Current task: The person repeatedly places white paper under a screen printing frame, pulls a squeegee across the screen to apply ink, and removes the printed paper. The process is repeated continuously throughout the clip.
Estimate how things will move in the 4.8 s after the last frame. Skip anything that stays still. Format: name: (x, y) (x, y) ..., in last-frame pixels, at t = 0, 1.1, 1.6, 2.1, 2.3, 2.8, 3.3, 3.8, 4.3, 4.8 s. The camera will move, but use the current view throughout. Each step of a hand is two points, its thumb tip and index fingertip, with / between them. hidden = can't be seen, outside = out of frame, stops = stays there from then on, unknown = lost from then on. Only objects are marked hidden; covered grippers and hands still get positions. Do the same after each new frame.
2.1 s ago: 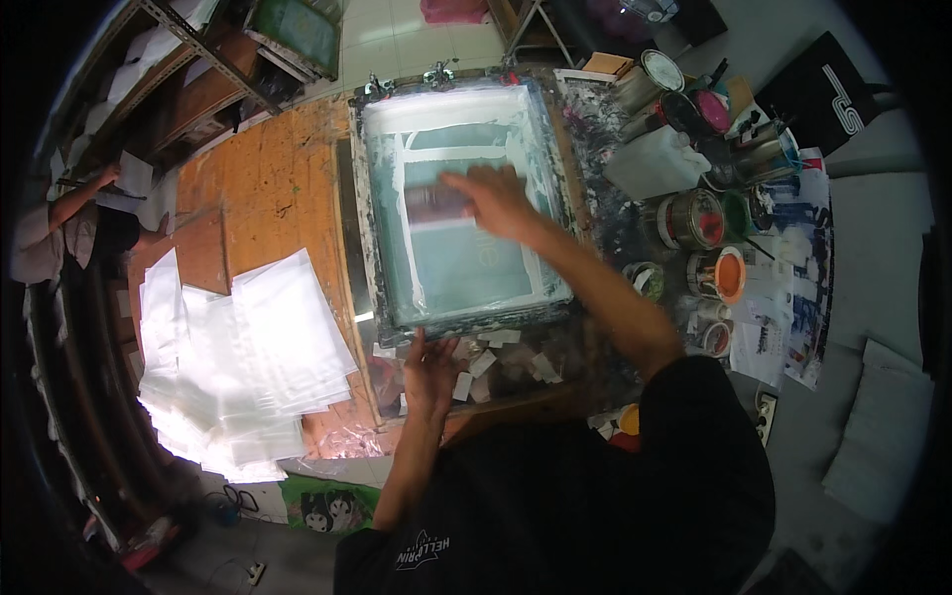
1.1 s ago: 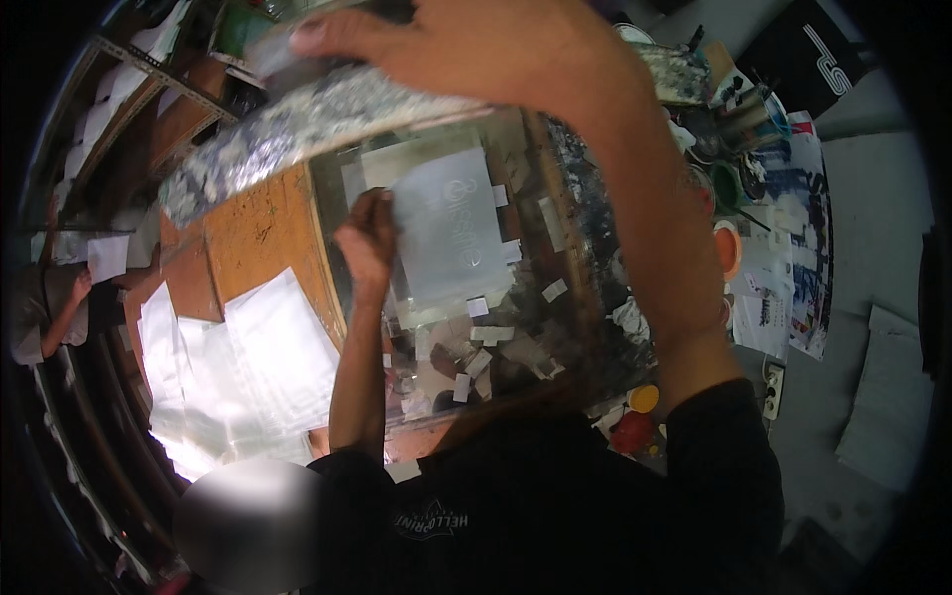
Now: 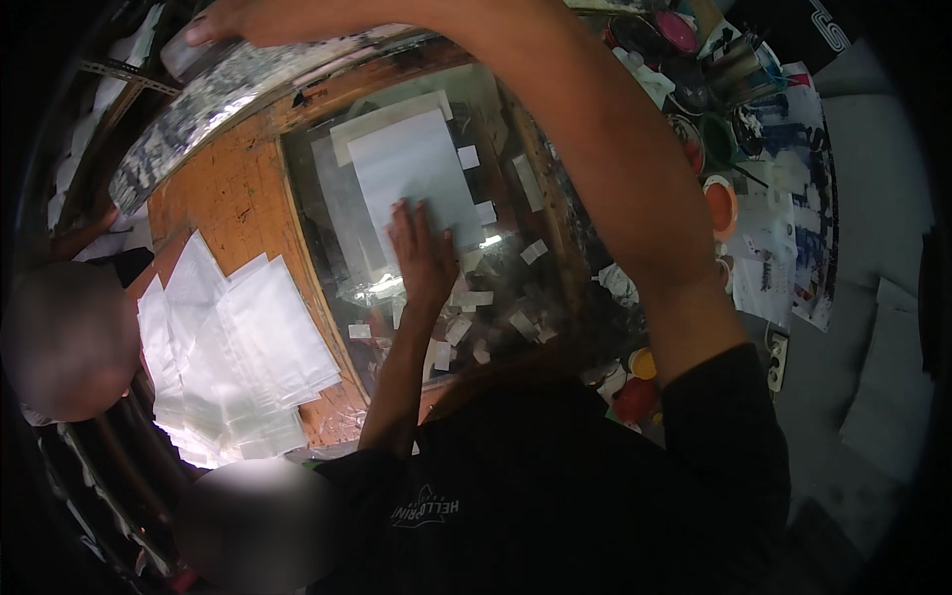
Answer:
screen printing frame: (275, 77) (417, 168) (421, 171) (418, 175) (414, 176) (333, 88) (281, 41) (290, 72) (303, 60) (354, 105)
squeegee: (193, 49) (399, 106) (415, 146) (438, 263) (421, 257) (279, 43) outside (248, 2) (204, 40) (266, 78)
white sheet: (416, 186) hidden hidden hidden hidden (424, 194) (223, 245) (176, 269) stops
white sheet: hidden hidden hidden hidden hidden (271, 318) (271, 318) (355, 224) (431, 180) (421, 214)
left hand: (455, 231)/(432, 201) (398, 301)/(415, 294) (396, 307)/(412, 299) (396, 311)/(408, 301) (367, 320)/(377, 306) (358, 151)/(351, 142) (194, 305)/(186, 315) (422, 236)/(403, 209) (450, 242)/(429, 215) (450, 256)/(429, 228)
right hand: outside (416, 112)/(391, 102) (426, 157)/(402, 152) (447, 278)/(423, 258) (410, 273)/(402, 241) (254, 51)/(329, 41) (251, 1)/outside (246, 24)/outside outside (258, 96)/(314, 59)

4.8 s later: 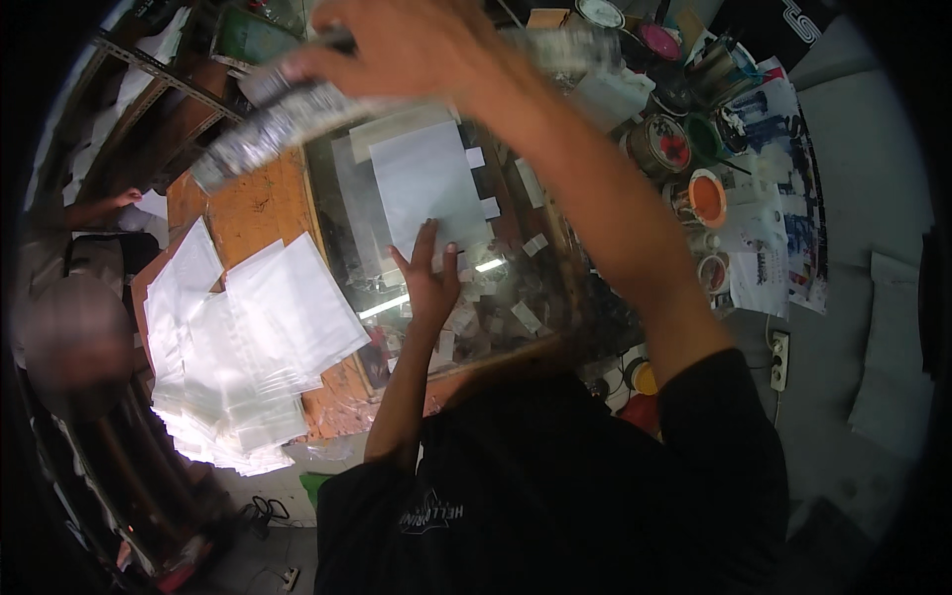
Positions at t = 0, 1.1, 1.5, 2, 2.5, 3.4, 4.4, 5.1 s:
screen printing frame: (379, 89) (422, 176) (421, 173) (398, 138) (362, 50) (333, 57) (417, 143) (421, 177)
squeegee: (312, 62) (412, 165) (422, 159) (397, 165) (297, 19) hidden (407, 178) (408, 112)
white sheet: (428, 190) hidden hidden hidden (428, 188) (198, 253) stops
white sheet: (305, 302) (305, 302) (305, 302) (305, 302) (305, 302) (396, 204) hidden hidden
left hand: (452, 248)/(433, 223) (389, 292)/(415, 298) (388, 290)/(409, 304) (339, 264)/(347, 250) (380, 160)/(380, 155) (434, 228)/(414, 202) (412, 280)/(384, 250) (398, 304)/(415, 298)
right hand: (307, 73)/(349, 54) (422, 164)/(394, 145) (431, 168)/(402, 142) (376, 193)/(380, 129) outside (283, 18)/outside (381, 188)/(385, 133) (412, 116)/(398, 112)

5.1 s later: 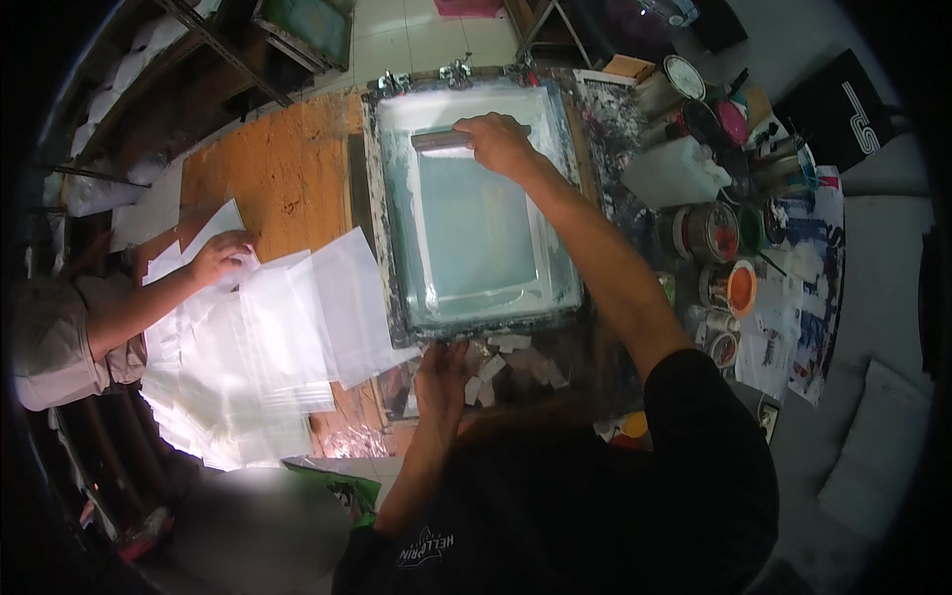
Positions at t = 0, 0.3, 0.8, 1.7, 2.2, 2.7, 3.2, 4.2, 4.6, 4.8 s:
screen printing frame: (473, 211) (479, 212) (487, 218) (478, 94) (464, 100) (481, 103) (527, 156) (476, 211) (478, 211) (483, 214)
squeegee: (470, 137) (479, 235) (490, 308) hidden hidden (403, 35) (445, 97) (470, 217) (472, 177) (489, 283)
white sheet: hidden hidden hidden (414, 225) (234, 254) stops
white sheet: (361, 305) (361, 305) (361, 305) (361, 305) (396, 272) (491, 224) (504, 248) hidden hidden hidden
left hand: (430, 343)/(446, 336) (430, 335)/(445, 332) (426, 348)/(438, 338) (333, 215)/(333, 214) (445, 309)/(414, 279) (496, 282)/(473, 250) (492, 304)/(472, 266) (436, 327)/(447, 325) (434, 329)/(449, 332) (433, 337)/(449, 335)
right hand: (474, 142)/(459, 134) (490, 248)/(466, 230) (487, 320)/(480, 298) (414, 12)/(506, 46) (443, 21)/(500, 14) (472, 10)/(508, 35) (431, 117)/(471, 88) (481, 219)/(455, 195) (477, 185)/(454, 154) (492, 291)/(464, 263)

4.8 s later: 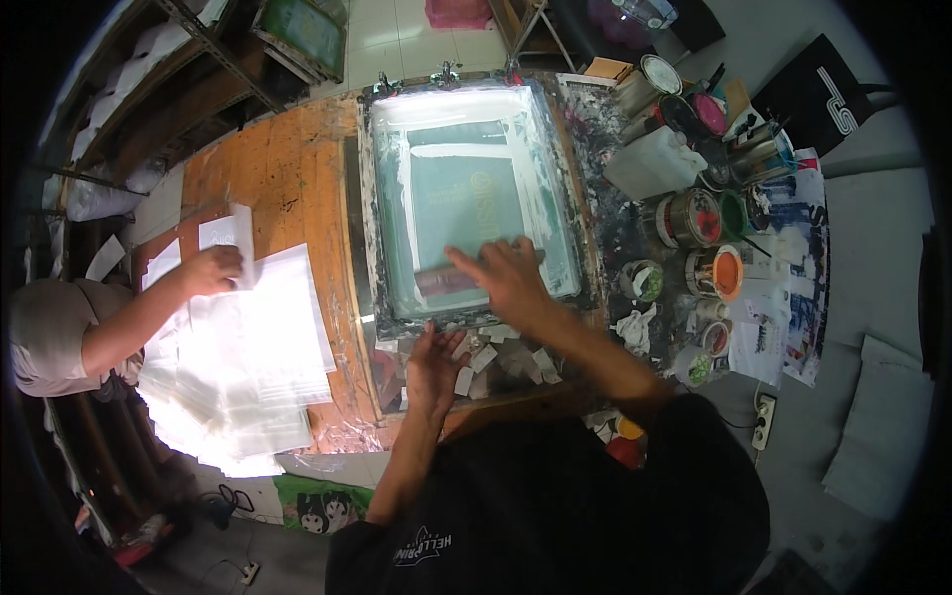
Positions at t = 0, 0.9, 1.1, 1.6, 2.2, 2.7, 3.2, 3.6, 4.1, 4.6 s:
screen printing frame: (470, 208) (473, 77) (396, 66) (440, 61) (459, 67) (480, 109) (462, 205) (463, 205) (466, 205) (498, 191)
squeegee: (476, 271) hidden hidden outside (405, 3) (409, 51) (462, 151) (457, 149) (475, 296) (486, 235)
white sheet: hidden (472, 223) (335, 233) (222, 258) stops
white sheet: (295, 309) (295, 309) (295, 309) (348, 274) (472, 208) (470, 224) hidden hidden hidden hidden
left hand: (424, 327)/(440, 327) (428, 194)/(425, 189) (268, 237)/(269, 237) (382, 325)/(364, 299) (485, 269)/(464, 240) (479, 285)/(464, 255) (428, 323)/(439, 321) (427, 330)/(441, 327) (426, 329)/(438, 322) (400, 309)/(413, 288)
right hand: (479, 279)/(451, 251) outside/(461, 0) outside outside outside/(483, 11) (430, 25)/(464, 59) (469, 158)/(454, 145) (462, 156)/(446, 149) (485, 316)/(466, 296) (453, 245)/(467, 210)

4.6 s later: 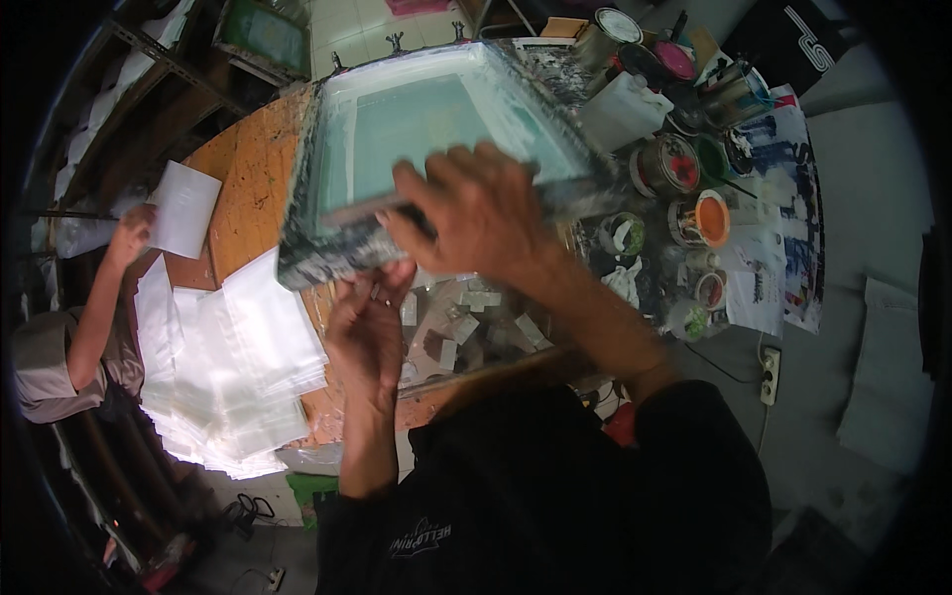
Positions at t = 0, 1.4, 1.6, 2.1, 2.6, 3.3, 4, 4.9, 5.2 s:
screen printing frame: (439, 152) (347, 58) (357, 46) (352, 44) (362, 64) (432, 179) (430, 178) (415, 124) (365, 63)
squeegee: (428, 196) outside outside (279, 12) (277, 29) (447, 237) (412, 131) (381, 93) (298, 26)
white sheet: (275, 320) (280, 319) (320, 260) (426, 183) (439, 199) hidden hidden (424, 204) (430, 197)
left hand: (358, 285)/(369, 263) (307, 330)/(274, 323) (376, 268)/(348, 249) (445, 232)/(419, 206) (459, 257)/(435, 230) (396, 302)/(403, 300) (393, 298)/(416, 306) (316, 191)/(325, 165) (384, 161)/(377, 153)
right hand: (395, 211)/(406, 174) outside outside outside (322, 9)/(386, 14) (453, 246)/(427, 216) (420, 135)/(394, 113) (354, 116)/(379, 56) outside

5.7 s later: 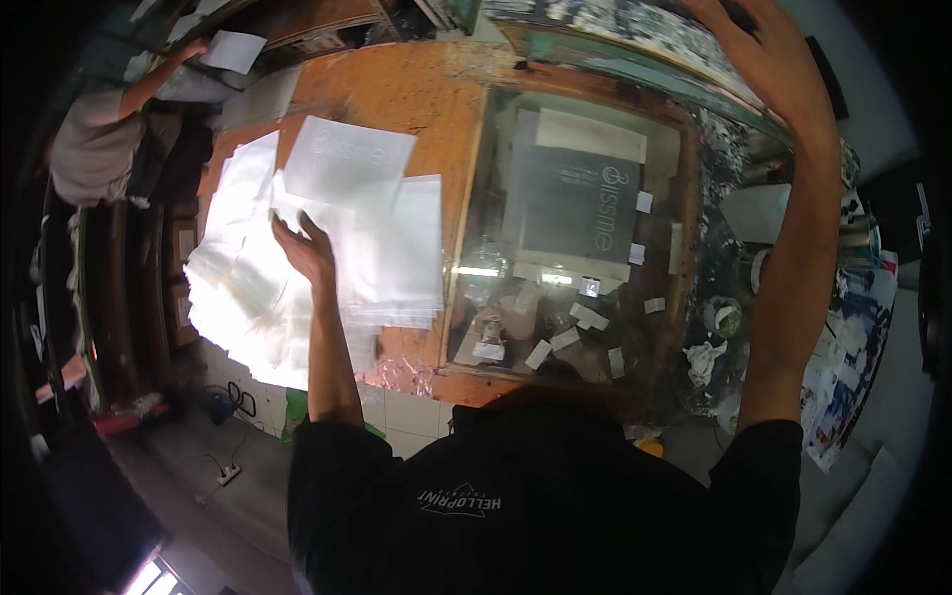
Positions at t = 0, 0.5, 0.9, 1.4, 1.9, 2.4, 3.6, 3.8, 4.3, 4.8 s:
screen printing frame: (640, 37) (648, 74) (668, 64) (670, 121) (593, 188) (590, 188) (680, 146) (706, 123) (660, 45) (682, 89)
squeegee: (729, 12) outside outside (632, 42) (622, 147) (599, 146) (662, 83) (687, 50) (728, 24) hidden
white sheet: (348, 167) (337, 150) (337, 150) (337, 150) (337, 150) (337, 150) (337, 150) (337, 150) (337, 150) hidden
white sheet: (405, 245) (559, 196) (612, 203) (624, 218) hidden hidden (616, 219) (613, 205) (361, 154) (394, 166)
white sheet: hidden (432, 237) (432, 237) (432, 237) (432, 237) (432, 237) (432, 237) (432, 237) (432, 237) (549, 199)
left hand: (304, 215)/(275, 214) (586, 241)/(581, 210) (587, 258)/(579, 226) (588, 267)/(579, 233) (526, 286)/(532, 286) (521, 295)/(531, 300) (534, 137)/(531, 121) (556, 156)/(556, 146) (291, 164)/(265, 171) (600, 244)/(599, 215)
right hand: outside/(701, 5) (646, 3)/(650, 0) (693, 10)/(696, 34) (633, 64)/(646, 40) (630, 157)/(615, 141) (602, 153)/(590, 142) (658, 70)/(682, 103) (687, 35)/(712, 87) (686, 8)/(720, 38) (626, 12)/(680, 66)

